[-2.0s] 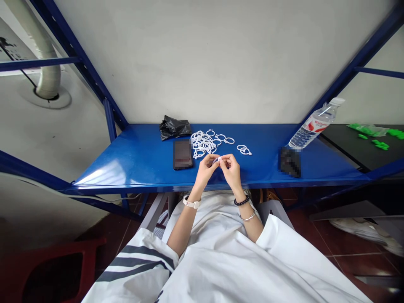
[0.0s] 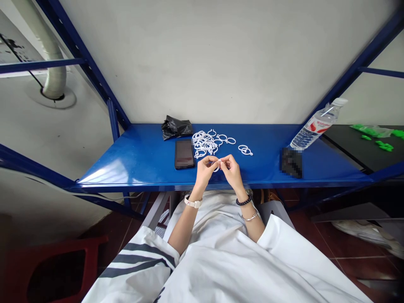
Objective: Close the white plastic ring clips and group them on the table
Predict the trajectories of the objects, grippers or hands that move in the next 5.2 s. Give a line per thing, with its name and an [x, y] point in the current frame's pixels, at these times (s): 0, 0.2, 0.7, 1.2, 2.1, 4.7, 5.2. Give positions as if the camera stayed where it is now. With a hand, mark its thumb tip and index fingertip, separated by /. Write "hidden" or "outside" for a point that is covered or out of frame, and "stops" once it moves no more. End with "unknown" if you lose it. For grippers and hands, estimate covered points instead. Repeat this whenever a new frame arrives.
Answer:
white plastic ring clip: [216, 166] [215, 166] [216, 164] [218, 165] [217, 165] [239, 152] [239, 152]
left hand: [222, 161]/[218, 162] [221, 160]/[218, 163] [221, 158]/[219, 160] [227, 165]/[223, 162] [225, 162]/[222, 161] [235, 133]/[232, 135] [235, 129]/[238, 135]

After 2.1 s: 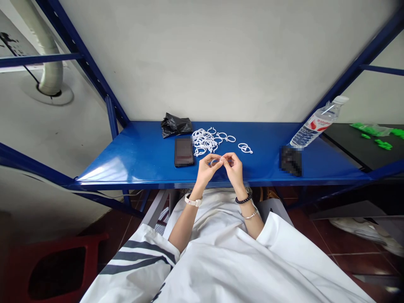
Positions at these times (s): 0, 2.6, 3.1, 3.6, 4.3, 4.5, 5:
white plastic ring clip: [217, 162] [240, 150] stops
white plastic ring clip: [231, 139] [232, 138] [235, 138] [242, 142] [216, 141] [217, 149] [221, 156]
left hand: [225, 160]/[222, 159] [235, 131]/[233, 133] [235, 127]/[238, 132] [241, 135]/[240, 136] [228, 151]/[223, 134] [227, 158]/[226, 143] [225, 165]/[227, 152]

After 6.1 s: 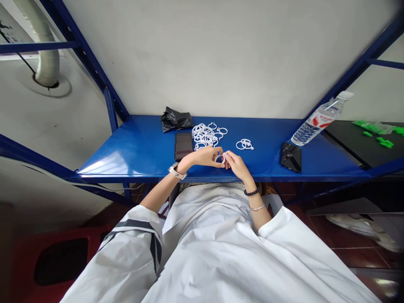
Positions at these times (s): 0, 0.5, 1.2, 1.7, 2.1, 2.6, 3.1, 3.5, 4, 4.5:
left hand: [225, 167]/[221, 160] [224, 164]/[223, 162] [231, 158]/[224, 158] [230, 155]/[226, 155] [229, 156]/[224, 156] [227, 156]/[223, 159] [226, 154]/[225, 154] [229, 155]/[223, 155] stops
right hand: [224, 153]/[224, 161] [223, 154]/[225, 160] [226, 153]/[225, 154] [226, 154]/[227, 155] [226, 154]/[226, 155] [225, 155]/[223, 156] [225, 155]/[224, 150] [225, 156]/[224, 152] stops

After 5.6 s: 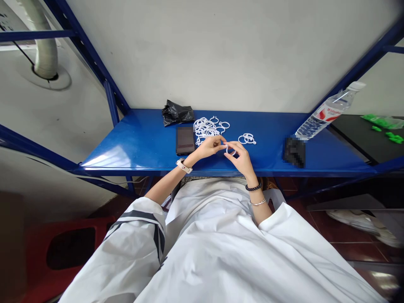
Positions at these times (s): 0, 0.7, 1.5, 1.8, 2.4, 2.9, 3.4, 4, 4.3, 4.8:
white plastic ring clip: [230, 150] [233, 148] [233, 148] [234, 147] [232, 147] [232, 148] [233, 151] [234, 152] [233, 150] [239, 133]
left hand: [229, 146]/[226, 145] [228, 148]/[225, 148] [227, 147]/[224, 147] [227, 147]/[226, 145] [225, 146]/[224, 148] [225, 146]/[222, 150] [225, 147]/[222, 151] [224, 147]/[223, 151] [225, 148]/[223, 149] [220, 144]/[222, 145]
right hand: [225, 153]/[222, 144] [226, 152]/[229, 140] [227, 151]/[230, 140] [227, 150]/[231, 140] [225, 151]/[229, 141] [224, 151]/[228, 143] [224, 153]/[230, 145] [223, 153]/[232, 148] [224, 152]/[230, 145] [231, 135]/[232, 131]

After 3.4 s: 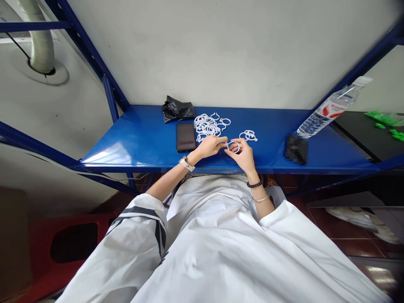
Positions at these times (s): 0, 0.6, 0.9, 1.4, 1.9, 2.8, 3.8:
white plastic ring clip: [234, 147] [234, 149] [233, 146] [240, 130] [241, 130] hidden hidden
white plastic ring clip: [226, 121] [226, 121] [226, 121] [226, 121] [226, 121] [225, 122] [226, 131]
left hand: [226, 144]/[223, 148] [224, 144]/[224, 148] [226, 145]/[224, 146] [220, 141]/[222, 142] [236, 150]/[237, 150] [322, 225]/[293, 219] [234, 150]/[241, 149]
right hand: [224, 150]/[231, 142] [224, 150]/[233, 145] [224, 148]/[231, 142] [232, 132]/[233, 128] [236, 129]/[235, 125] [227, 122]/[226, 125] [223, 138]/[220, 124]

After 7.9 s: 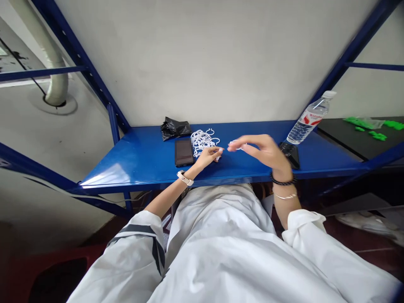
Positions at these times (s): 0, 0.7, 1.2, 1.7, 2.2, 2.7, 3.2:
white plastic ring clip: [218, 155] [215, 167] [215, 170] [213, 170] [213, 168] [213, 168] [214, 164]
left hand: [226, 151]/[224, 151] [220, 171]/[221, 167] [222, 173]/[220, 166] [219, 175]/[219, 162] [219, 173]/[218, 161] [219, 174]/[218, 162] [217, 168]/[215, 158]
right hand: [234, 144]/[228, 144] [218, 170]/[212, 164] [219, 171]/[214, 163] [220, 169]/[218, 169] [222, 168]/[220, 167] [222, 169]/[221, 170] [221, 169]/[221, 171]

